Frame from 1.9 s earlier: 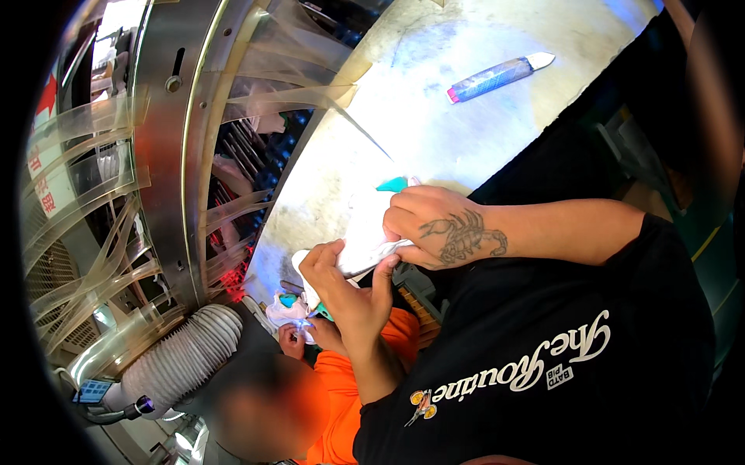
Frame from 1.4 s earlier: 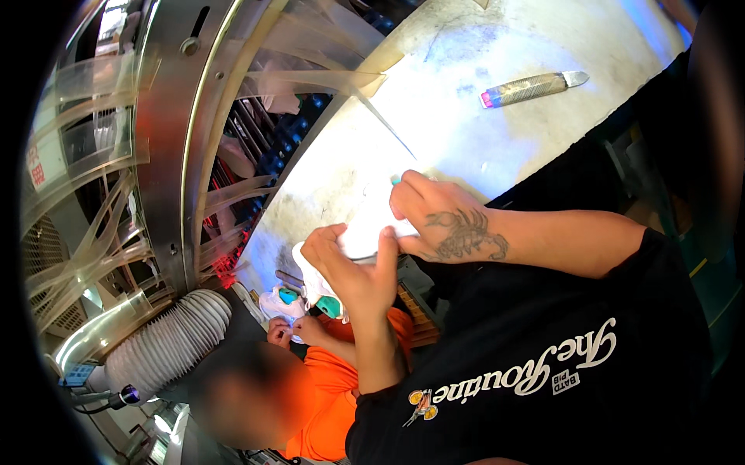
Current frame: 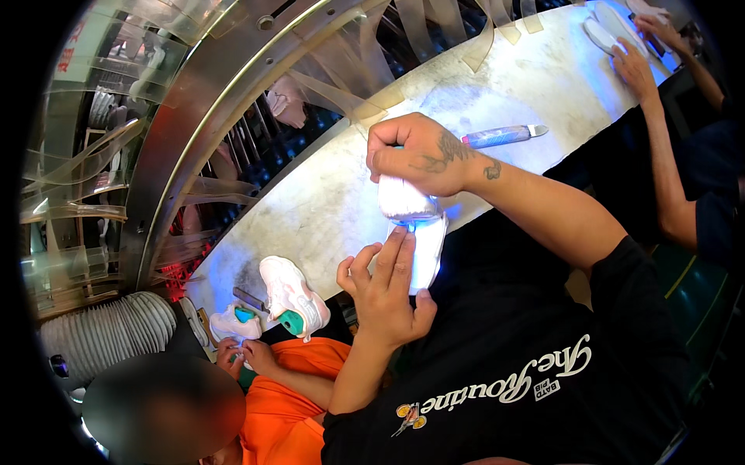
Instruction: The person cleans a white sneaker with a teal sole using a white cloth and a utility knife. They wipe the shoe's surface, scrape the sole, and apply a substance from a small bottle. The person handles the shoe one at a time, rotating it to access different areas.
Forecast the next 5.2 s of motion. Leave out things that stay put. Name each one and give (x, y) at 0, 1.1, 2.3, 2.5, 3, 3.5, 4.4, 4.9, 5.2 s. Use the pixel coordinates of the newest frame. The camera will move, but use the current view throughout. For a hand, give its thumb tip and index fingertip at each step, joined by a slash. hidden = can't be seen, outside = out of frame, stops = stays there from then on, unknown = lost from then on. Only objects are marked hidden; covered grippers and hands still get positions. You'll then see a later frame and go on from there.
white sneaker with teal insert: (412, 219) (407, 236) (405, 246) (406, 244) (408, 241) (409, 252) (382, 227) (412, 226) (433, 234)
left hand: (421, 288)/(408, 239) (423, 291)/(407, 277) (421, 292)/(405, 280) (418, 292)/(400, 279) (420, 297)/(401, 287) (429, 303)/(399, 281) (417, 258)/(379, 243) (451, 270)/(403, 243) (466, 265)/(418, 252)
right hand: (369, 164)/(375, 173) (363, 189)/(371, 186) (364, 201)/(371, 199) (359, 194)/(368, 191) (359, 202)/(368, 197) (364, 211)/(370, 206) (436, 250)/(404, 208) (438, 252)/(434, 232) (452, 252)/(456, 233)

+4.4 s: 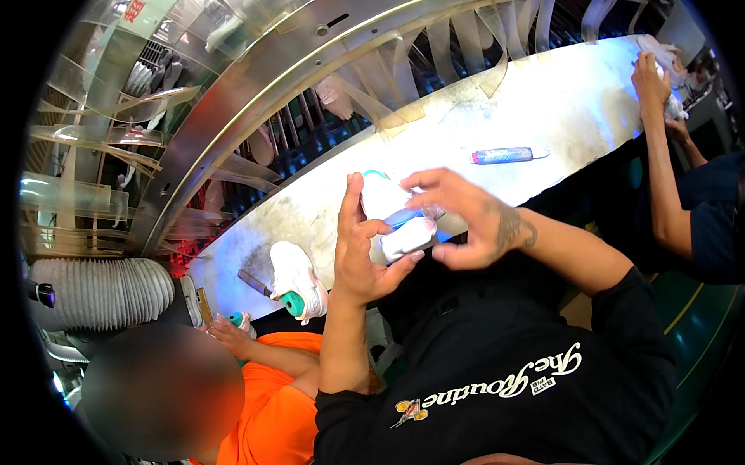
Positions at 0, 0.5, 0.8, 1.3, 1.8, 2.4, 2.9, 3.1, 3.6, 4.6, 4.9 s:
white sneaker with teal insert: (393, 215) (419, 217) (436, 225) (433, 239) (429, 244) (415, 237) (401, 242) (403, 241) (415, 240) (397, 249) (404, 251)
left hand: (420, 249)/(389, 228) (450, 262)/(410, 231) (463, 258)/(422, 238) (458, 283)/(414, 251) (453, 286)/(409, 259) (438, 274)/(397, 241) (435, 307)/(382, 235) (440, 311)/(386, 235) (455, 307)/(414, 238) (416, 291)/(383, 239) (423, 294)/(394, 239)
right hand: (438, 240)/(414, 198) (440, 245)/(438, 222) (452, 245)/(456, 224) (454, 262)/(459, 231) (439, 274)/(418, 188) (434, 271)/(412, 206) (422, 274)/(411, 252) (422, 278)/(410, 252) (430, 284)/(432, 262) (425, 271)/(415, 249) (428, 277)/(432, 252)

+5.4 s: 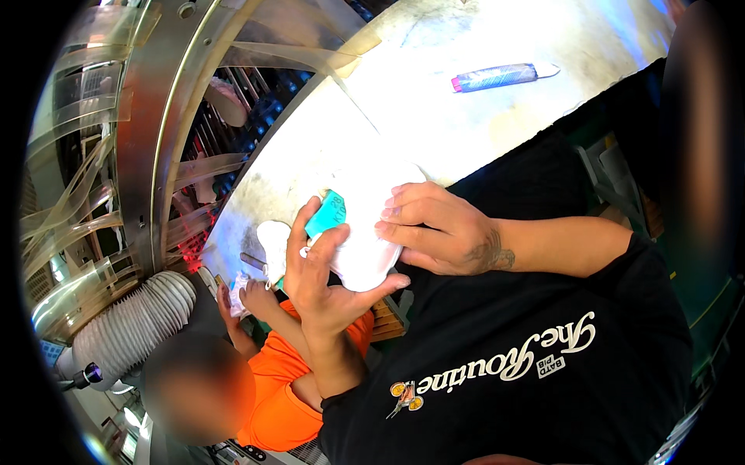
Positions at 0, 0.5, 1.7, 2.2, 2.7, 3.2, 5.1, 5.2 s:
white sneaker with teal insert: (368, 229) (375, 227) (371, 225) (363, 241) (373, 244) (384, 248) stops
utility knife with blue wrapped handle: (503, 77) (503, 77) (503, 77) (357, 165) (405, 186) (421, 202) (403, 170) (403, 171)
left hand: (408, 277)/(345, 229) (427, 283)/(354, 227) (400, 266)/(345, 231) (387, 266)/(347, 231) (408, 264)/(354, 229) (419, 266)/(369, 235) (432, 245)/(349, 209) (431, 244)/(352, 206)
right hand: (403, 255)/(382, 231) (404, 262)/(386, 237) (468, 104)/(466, 73) (335, 130)/(334, 167) (383, 129)/(404, 169) (408, 149)/(445, 182) (371, 113)/(402, 144) (371, 115)/(401, 145)

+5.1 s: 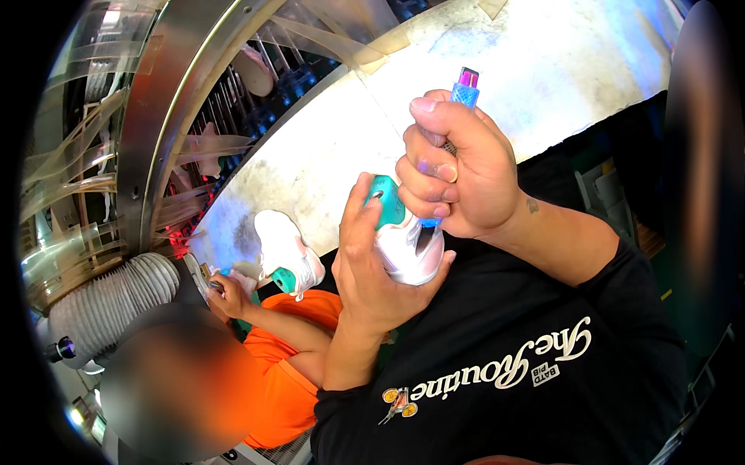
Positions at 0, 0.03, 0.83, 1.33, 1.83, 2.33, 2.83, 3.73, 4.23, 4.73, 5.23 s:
white sneaker with teal insert: (405, 235) (405, 236) (379, 234) (364, 227) (363, 220) (363, 225) (373, 227) (367, 229) (362, 226) (360, 229) (356, 219)
utility knife with blue wrapped handle: (446, 157) (446, 159) (421, 147) (419, 144) (431, 161) (413, 180) (456, 142) (421, 187) (408, 184) (398, 195) (402, 186)
left hand: (445, 245)/(377, 194) (444, 244)/(380, 192) (415, 253)/(357, 199) (382, 255)/(338, 207) (383, 240)/(340, 190) (393, 240)/(351, 199) (393, 242)/(357, 207) (386, 243)/(354, 218) (375, 248)/(336, 223) (368, 248)/(339, 223) (350, 229)/(337, 204)
right hand: (415, 101)/(444, 135) (415, 103)/(443, 135) (374, 99)/(398, 130) (399, 98)/(416, 129) (421, 117)/(438, 145) (405, 135)/(427, 161) (444, 97)/(460, 125) (412, 147)/(409, 163) (386, 219)/(386, 175) (385, 241)/(385, 186) (383, 230)/(380, 179)

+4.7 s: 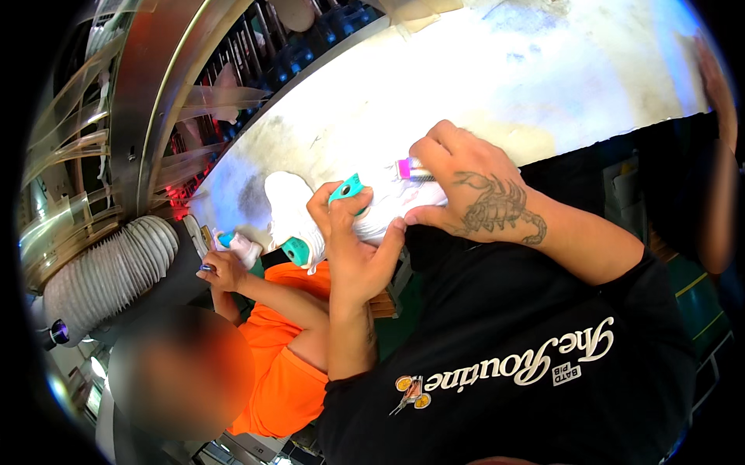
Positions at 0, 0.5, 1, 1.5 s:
white sneaker with teal insert: (390, 203) (385, 192) (381, 182) (382, 180)
utility knife with blue wrapped handle: (440, 171) (450, 159) (440, 149) (471, 133)
left hand: (396, 224)/(367, 195) (377, 202)/(364, 173) (388, 218)/(359, 165) (389, 211)/(351, 173)
right hand: (416, 219)/(422, 159) (415, 207)/(418, 150) (420, 200)/(421, 148) (436, 156)/(434, 119)

